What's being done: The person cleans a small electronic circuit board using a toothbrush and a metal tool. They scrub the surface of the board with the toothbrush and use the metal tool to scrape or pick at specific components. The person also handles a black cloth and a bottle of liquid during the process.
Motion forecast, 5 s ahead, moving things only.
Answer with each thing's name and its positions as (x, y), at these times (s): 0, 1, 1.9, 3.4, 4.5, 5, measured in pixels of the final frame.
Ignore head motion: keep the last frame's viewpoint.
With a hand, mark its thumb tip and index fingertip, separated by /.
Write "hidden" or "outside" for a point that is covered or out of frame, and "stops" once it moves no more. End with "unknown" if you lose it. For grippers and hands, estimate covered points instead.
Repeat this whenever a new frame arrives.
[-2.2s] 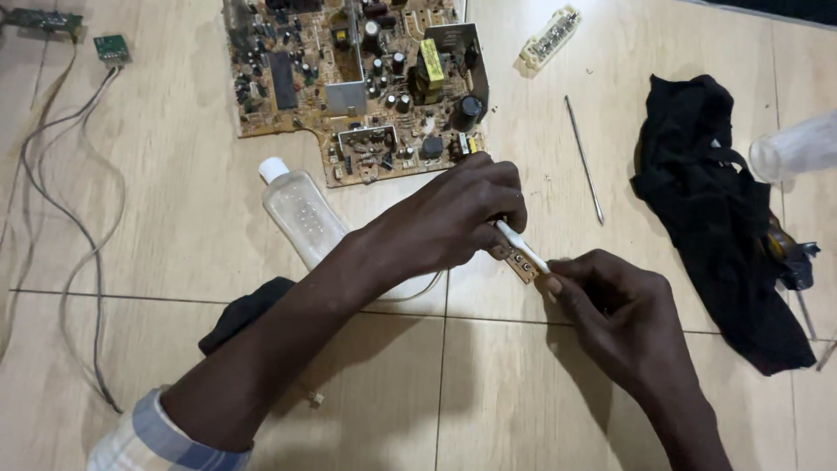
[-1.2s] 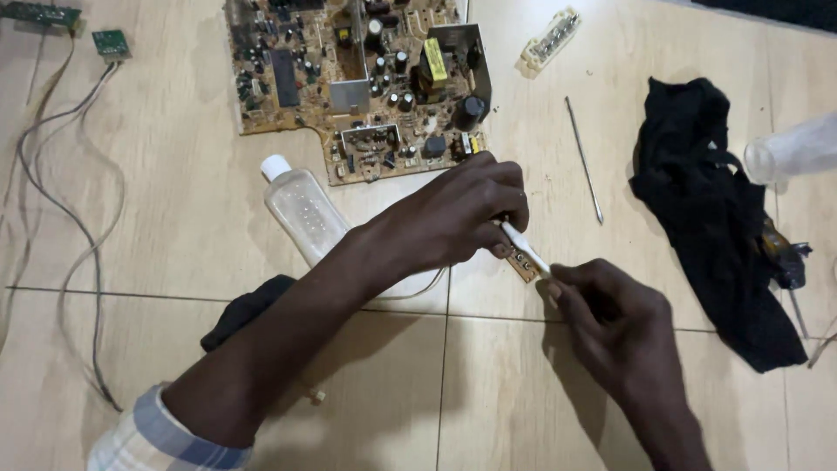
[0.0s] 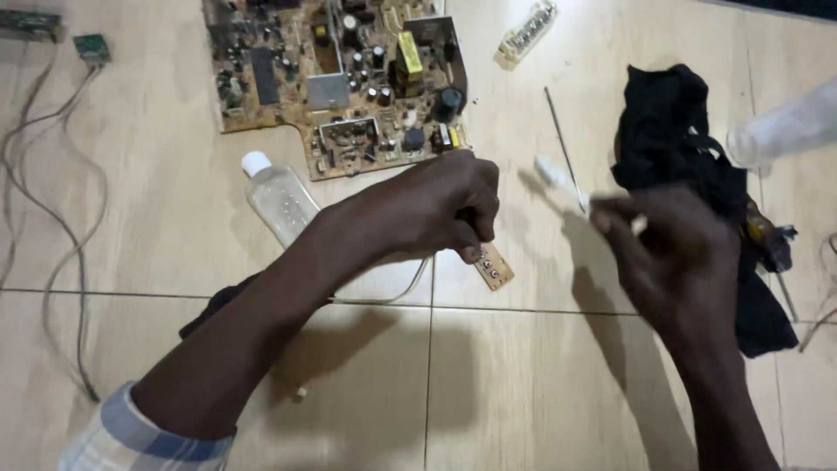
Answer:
white and green toothbrush: (583, 204) (603, 278) (570, 257) (604, 305) stops
small button circuit board with wire: (487, 262) (503, 236) (503, 230) (507, 227) (511, 222) (503, 223)
thin metal rod tool: (564, 148) (564, 148) (564, 148) (580, 144) (575, 150) (597, 155)
left hand: (478, 246)/(486, 248) (505, 250)/(486, 229) (510, 245)/(490, 217) (511, 241)/(488, 215) (521, 186)/(500, 211) (506, 266)/(500, 207)
right hand: (600, 214)/(598, 203) (612, 288)/(614, 279) (573, 265)/(574, 251) (604, 174)/(596, 171) (562, 169)/(561, 170) (571, 172)/(579, 179)

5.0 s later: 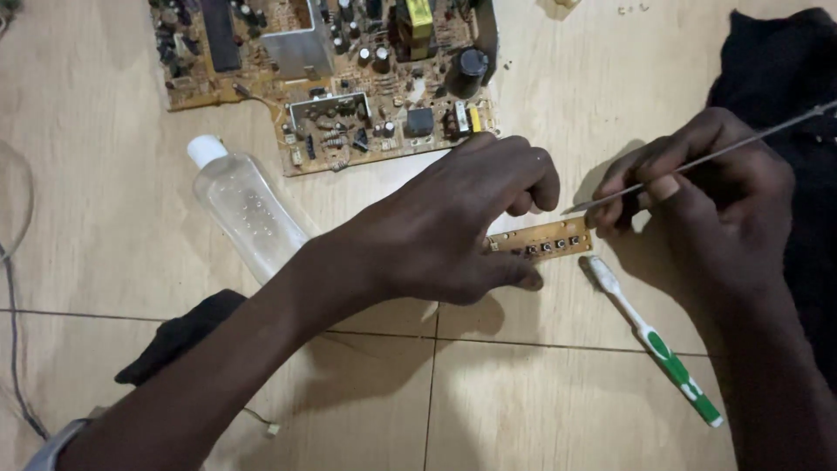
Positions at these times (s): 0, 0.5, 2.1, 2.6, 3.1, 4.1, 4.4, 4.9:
small button circuit board with wire: (538, 242) (531, 247) (557, 225) (576, 261) (576, 261) (622, 255) (638, 266) hidden
thin metal rod tool: (700, 160) (671, 186) (691, 97) (654, 119) (623, 138) stops
large black cloth: (800, 157) (800, 157) (800, 157) (800, 157) (800, 157) (800, 157) (800, 157) outside
left hand: (538, 294)/(535, 222) (509, 289)/(536, 222) (553, 226)/(508, 213) (104, 398)/(119, 382) (273, 417)/(251, 418) outside outside outside
right hand: (645, 174)/(653, 181) (614, 216)/(627, 206) (680, 132)/(629, 121) unknown

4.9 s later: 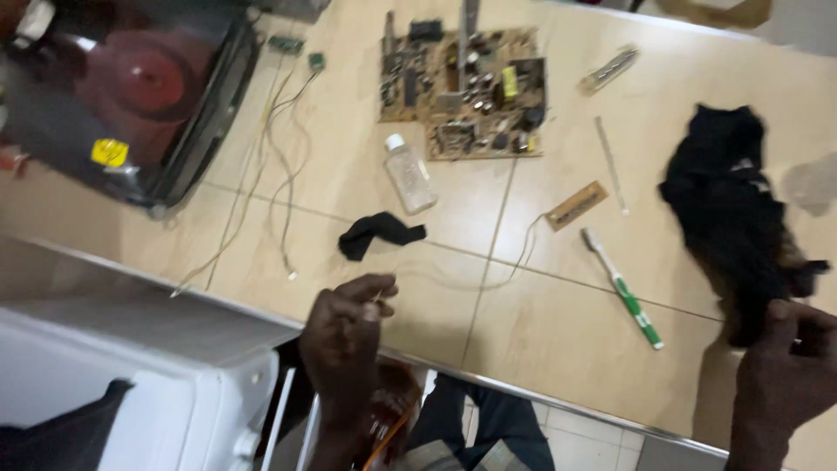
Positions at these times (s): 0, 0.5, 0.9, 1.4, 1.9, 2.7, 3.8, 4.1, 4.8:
small button circuit board with wire: (577, 205) (584, 218) (582, 212) (584, 210) (587, 211) (594, 208) hidden hidden (570, 334)
large black cloth: (726, 220) (738, 233) (694, 250) (701, 242) (717, 247) (737, 246) (717, 231) (714, 229) (697, 229)
left hand: (370, 304)/(369, 319) (512, 337)/(492, 289) (562, 349)/(565, 336) (590, 341)/(592, 323) (618, 354)/(609, 360) (649, 313)/(644, 299) (502, 157)/(507, 173) (297, 125)/(307, 163) (516, 323)/(481, 275)
right hand: (783, 305)/(782, 312) (777, 316)/(776, 325) (651, 378)/(640, 343) (595, 357)/(603, 325) (645, 318)/(631, 341) (670, 322)/(648, 355) (622, 304)/(610, 309) (608, 297)/(588, 289) (609, 296)/(603, 278)

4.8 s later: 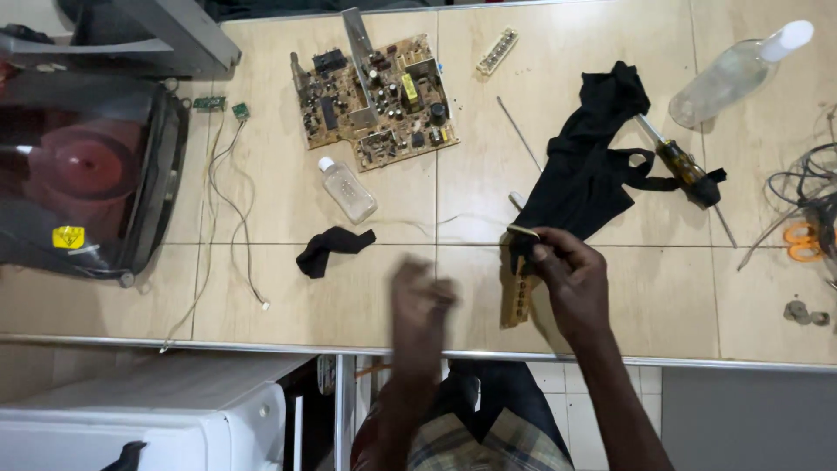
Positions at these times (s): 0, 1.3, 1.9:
small button circuit board with wire: (518, 290) (502, 338) (489, 380)
left hand: (453, 290)/(423, 259) (499, 296)/(496, 292) (502, 326)/(497, 338)
right hand: (535, 248)/(531, 234) (515, 260)/(518, 249) (534, 227)/(524, 232)

